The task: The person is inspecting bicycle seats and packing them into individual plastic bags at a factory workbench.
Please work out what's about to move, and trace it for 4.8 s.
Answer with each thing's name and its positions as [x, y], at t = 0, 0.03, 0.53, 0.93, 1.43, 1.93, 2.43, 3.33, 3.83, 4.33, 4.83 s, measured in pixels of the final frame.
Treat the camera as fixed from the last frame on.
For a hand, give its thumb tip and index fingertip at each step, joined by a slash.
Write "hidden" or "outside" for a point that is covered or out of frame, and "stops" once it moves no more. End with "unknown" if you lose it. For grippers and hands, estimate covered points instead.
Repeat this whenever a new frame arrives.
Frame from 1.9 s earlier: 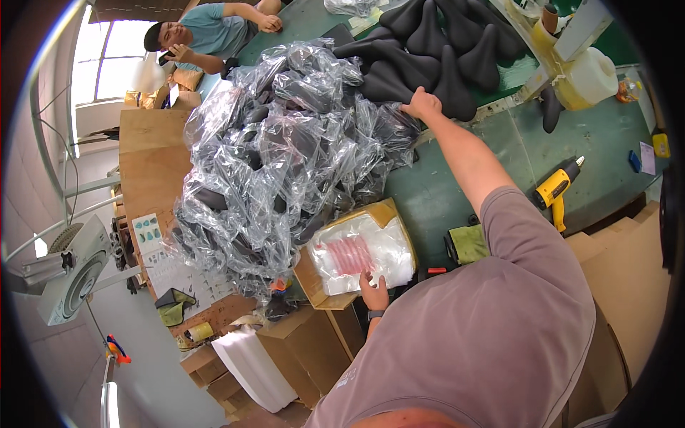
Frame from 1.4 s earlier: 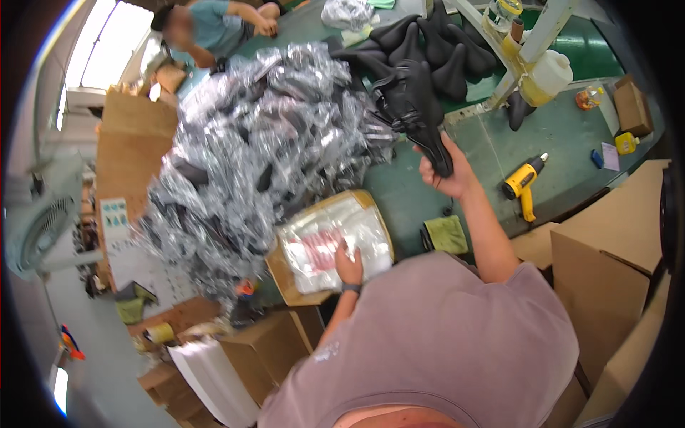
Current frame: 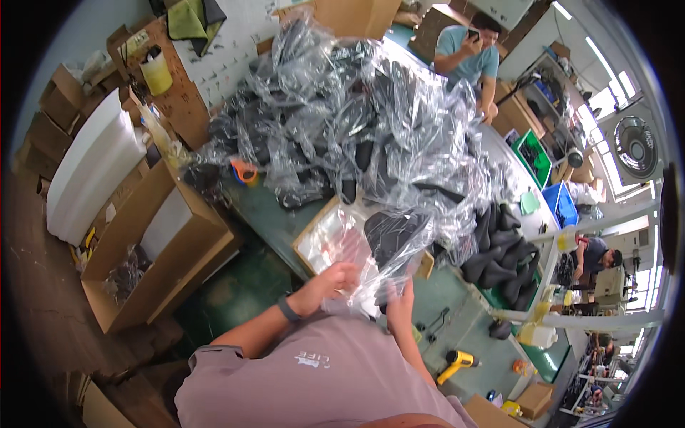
black bicycle seat: [392, 244] [394, 240] [316, 47] hidden hidden hidden hidden hidden hidden hidden hidden
black bicycle seat: [478, 264] [478, 264] [478, 264] [478, 264] [478, 264] [485, 285] [432, 319] [410, 309] stops
black wire-handled roller tool: [435, 324] [435, 324] [435, 324] [435, 324] [435, 324] [435, 324] [435, 324] [411, 319] [407, 325] stops
clear plastic bag: [382, 255] [388, 251] [316, 45] hidden hidden hidden hidden hidden hidden hidden hidden
left hand: [346, 279]/[355, 268] [354, 278]/[360, 259] [295, 62]/[293, 64] [378, 258]/[379, 250] [386, 312]/[393, 304] [424, 311]/[435, 302] [415, 324]/[407, 324] [404, 319]/[400, 332] [403, 320]/[398, 331] [398, 313]/[398, 330] [392, 315]/[396, 332]
right hand: [390, 283]/[397, 271] [389, 281]/[400, 265] [388, 297]/[395, 282] [384, 347]/[391, 342] [454, 291]/[455, 292] [486, 288]/[484, 293] [440, 319]/[448, 325] [420, 316]/[419, 322] [418, 321]/[416, 331] stops

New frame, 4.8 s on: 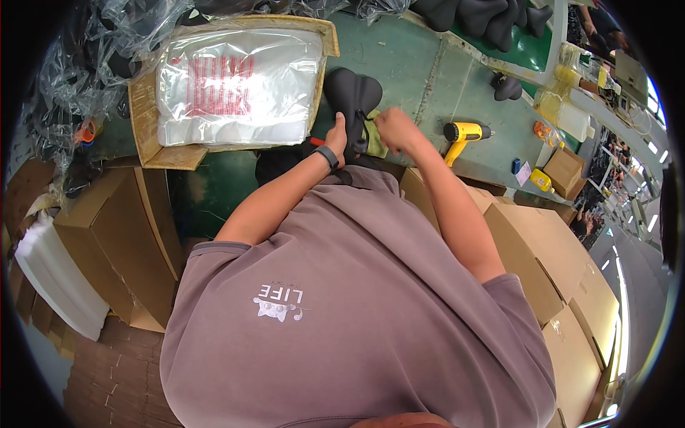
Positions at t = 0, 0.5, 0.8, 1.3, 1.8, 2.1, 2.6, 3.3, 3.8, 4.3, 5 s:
black bicycle seat: [352, 103] [354, 101] [364, 97] [387, 116] [372, 150] [365, 157] [274, 112] [65, 149] hidden hidden hidden
black bicycle seat: [506, 87] [506, 87] [506, 87] [506, 87] [506, 87] [506, 87] [506, 87] [506, 87] [506, 87] [506, 87] [497, 98]
black bicycle seat: [437, 11] [437, 11] [437, 11] [437, 11] [437, 11] [437, 11] [437, 11] [437, 11] [437, 11] [437, 11] [426, 1]
black wire-handled roller tool: [366, 126] [365, 82] [408, 96] stops
clear plastic bag: [238, 88] [238, 88] [238, 88] [238, 88] [238, 88] [238, 83] [208, 97] [62, 161] hidden hidden hidden
left hand: [337, 113]/[356, 130] [339, 108]/[357, 128] [333, 105]/[353, 124] [334, 143]/[355, 137] [320, 102]/[314, 97] [294, 89]/[288, 89] [235, 93]/[241, 89] [134, 162]/[104, 115] unknown
right hand: [373, 117]/[378, 134] [377, 75]/[378, 87] [414, 80]/[428, 69] [420, 100]/[435, 78] [387, 143]/[361, 139] [372, 159]/[364, 161] [300, 132]/[303, 92] [178, 188]/[147, 165] [288, 152]/[292, 125] [395, 124]/[407, 113] [471, 102]/[492, 104]

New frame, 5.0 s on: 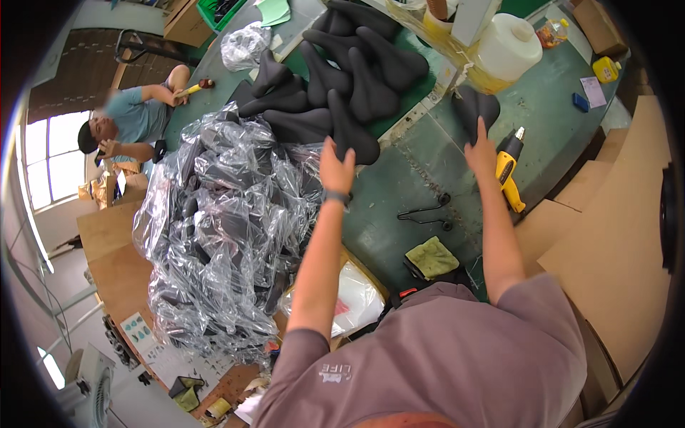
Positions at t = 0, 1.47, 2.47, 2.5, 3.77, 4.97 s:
black bicycle seat: [475, 110] [359, 336] [395, 316] [394, 311] [329, 311] hidden
black bicycle seat: [352, 133] hidden [353, 283] [353, 283] [353, 283] [376, 221]
clear plastic bag: [351, 300] [351, 300] [331, 292] [330, 291] [313, 341] hidden
left hand: [352, 151]/[330, 137] [377, 340]/[360, 325] [356, 280]/[359, 279] [355, 280]/[359, 278] [314, 372]/[318, 369] [224, 291]/[217, 282]
right hand: [469, 144]/[482, 117] [389, 322]/[375, 352] [406, 334]/[414, 325] [406, 329]/[413, 323] [351, 319]/[346, 299] [379, 244]/[402, 225]

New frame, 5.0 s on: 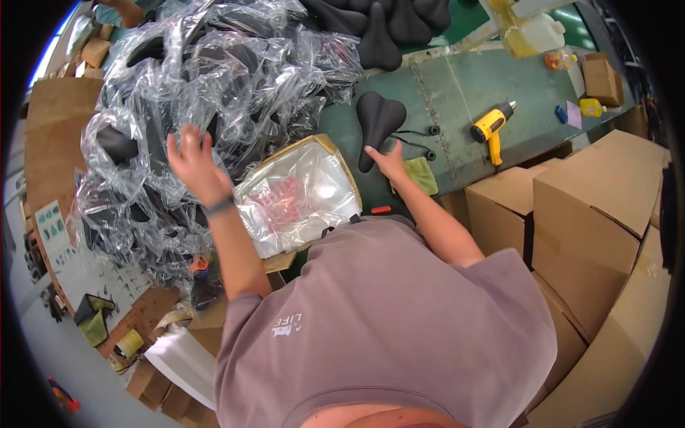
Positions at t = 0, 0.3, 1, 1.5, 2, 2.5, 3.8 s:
black bicycle seat: [378, 121] [370, 119] [413, 220] [409, 225] [399, 224] [342, 215] [95, 107]
clear plastic bag: [294, 198] [294, 198] [283, 225] [291, 205] [291, 204] [307, 254] [99, 101]
left hand: [191, 133]/[182, 127] [314, 182]/[309, 170] [303, 175]/[308, 173] [299, 214]/[286, 212] [323, 220]/[320, 219] [308, 250]/[312, 248] [107, 116]/[120, 116]
right hand: [369, 147]/[391, 140] [365, 146]/[388, 129] [430, 260]/[418, 227] [421, 243]/[413, 240] [413, 249]/[409, 237] [365, 227]/[359, 224] [346, 229]/[327, 214]

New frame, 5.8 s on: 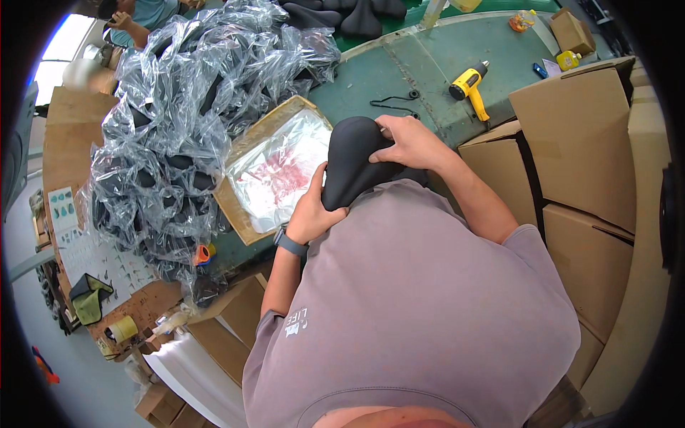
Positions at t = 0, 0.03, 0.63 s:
black bicycle seat: [358, 160] [358, 162] [366, 177]
left hand: [344, 209]/[324, 161] [344, 211]/[324, 163] [348, 223]/[340, 179]
right hand: [377, 157]/[382, 129] [379, 158]/[383, 131] [396, 166]/[384, 157]

